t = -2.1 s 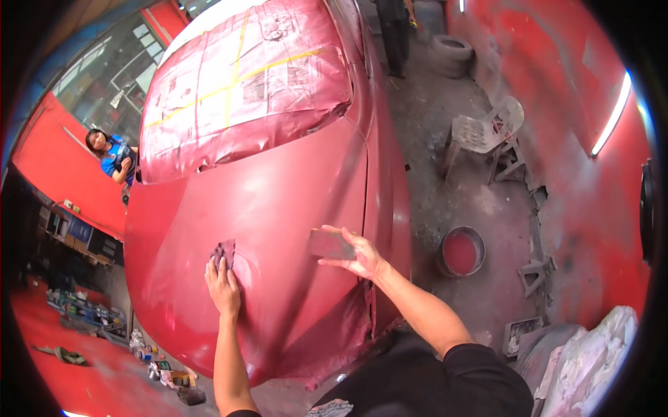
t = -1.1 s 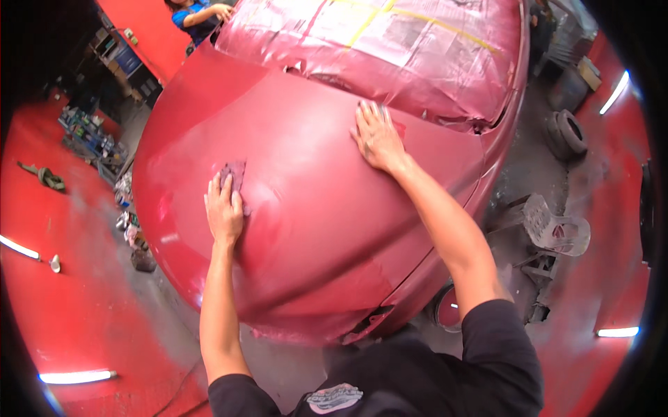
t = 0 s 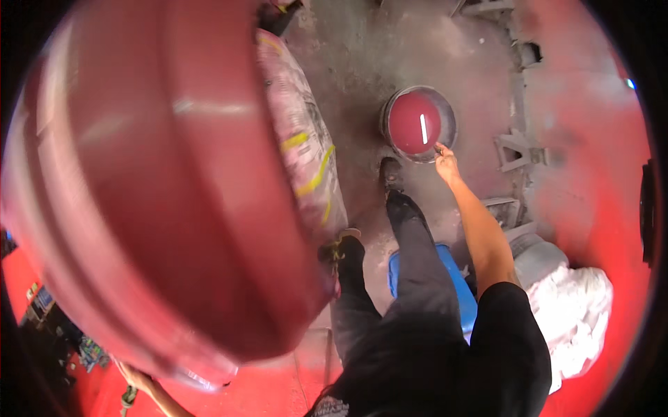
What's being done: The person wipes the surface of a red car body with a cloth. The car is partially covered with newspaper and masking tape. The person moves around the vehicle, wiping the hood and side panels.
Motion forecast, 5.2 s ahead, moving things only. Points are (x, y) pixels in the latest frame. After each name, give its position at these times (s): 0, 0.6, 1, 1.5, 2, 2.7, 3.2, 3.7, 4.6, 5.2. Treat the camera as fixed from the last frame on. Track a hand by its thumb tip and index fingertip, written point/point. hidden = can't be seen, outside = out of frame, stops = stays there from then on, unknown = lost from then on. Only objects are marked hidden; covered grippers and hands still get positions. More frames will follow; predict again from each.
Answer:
gray sandpaper piece: (438, 152) (414, 140) hidden hidden hidden hidden hidden (31, 264) (35, 266) (31, 261)
left hand: (119, 361)/(114, 352) (108, 378)/(100, 369) (127, 341)/(111, 336) (106, 341)/(98, 337) (114, 349)/(106, 347) (109, 347)/(101, 344) (109, 348)/(101, 345) (114, 351)/(106, 349) (118, 354)/(109, 352) (110, 349)/(102, 346)
right hand: (437, 150)/(435, 138) (422, 126)/(419, 126) (477, 133)/(472, 130) (46, 258)/(27, 224) (63, 252)/(40, 232) (43, 270)/(29, 252) (43, 272)/(34, 253) (46, 281)/(36, 263) (48, 287)/(38, 270) (40, 278)/(32, 258)

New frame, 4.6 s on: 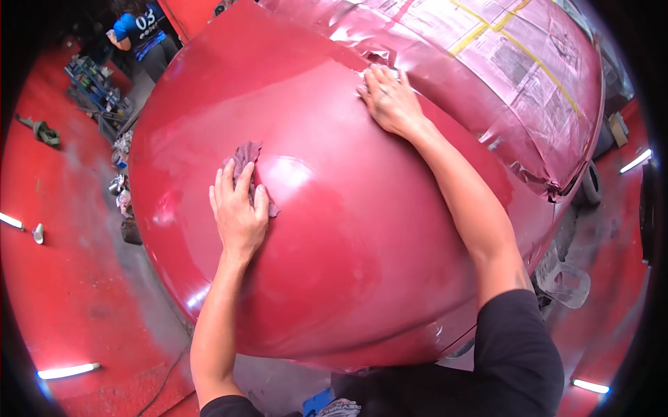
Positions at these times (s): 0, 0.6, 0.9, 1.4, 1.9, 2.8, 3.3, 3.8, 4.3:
crumpled purple cloth: (248, 165) (276, 150) (253, 155) (248, 151) (254, 147) (244, 146) stops
gray sandpaper piece: (388, 74) (436, 106) (460, 126) (520, 181) (518, 176) (550, 201) (563, 213) (568, 205) (564, 207)
left hand: (264, 189)/(251, 165) (279, 179)/(268, 156) (264, 182)/(253, 158) (256, 178)/(246, 155) (260, 171)/(253, 149) (245, 169)/(238, 149) stops
right hand: (357, 83)/(368, 67) (357, 66)/(374, 57) (424, 132)/(437, 109) (483, 178)/(496, 159) (492, 185)/(504, 169) (527, 209)/(535, 192) (552, 228)/(560, 211) (553, 224)/(559, 204) (553, 224)/(559, 205)

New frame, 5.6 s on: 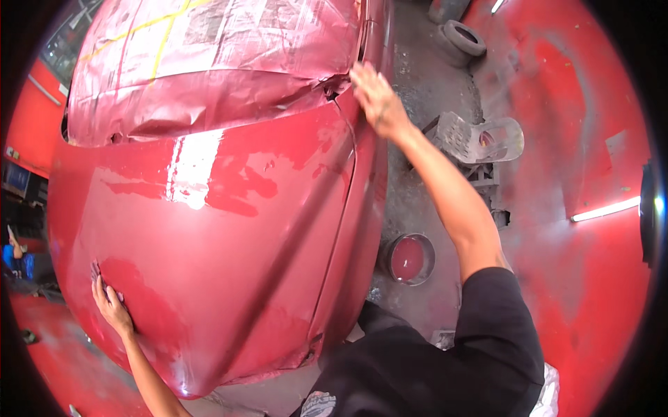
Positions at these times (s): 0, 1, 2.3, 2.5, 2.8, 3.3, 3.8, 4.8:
crumpled purple cloth: (96, 272) (94, 278) (98, 270) (78, 235) (95, 161) (173, 136) (330, 85) (275, 162)
left hand: (108, 286)/(99, 275) (105, 293)/(96, 283) (105, 277)/(94, 271) (87, 233)/(78, 231) (96, 161)/(92, 154) (182, 151)/(171, 132) (352, 115)/(341, 86) (269, 193)/(286, 171)
right hand: (353, 93)/(351, 72) (355, 70)/(358, 51) (322, 133)/(315, 113) (323, 137)/(318, 113) (328, 138)/(321, 115) (317, 131)/(310, 112) (441, 211)/(427, 200) (374, 113)/(375, 100)

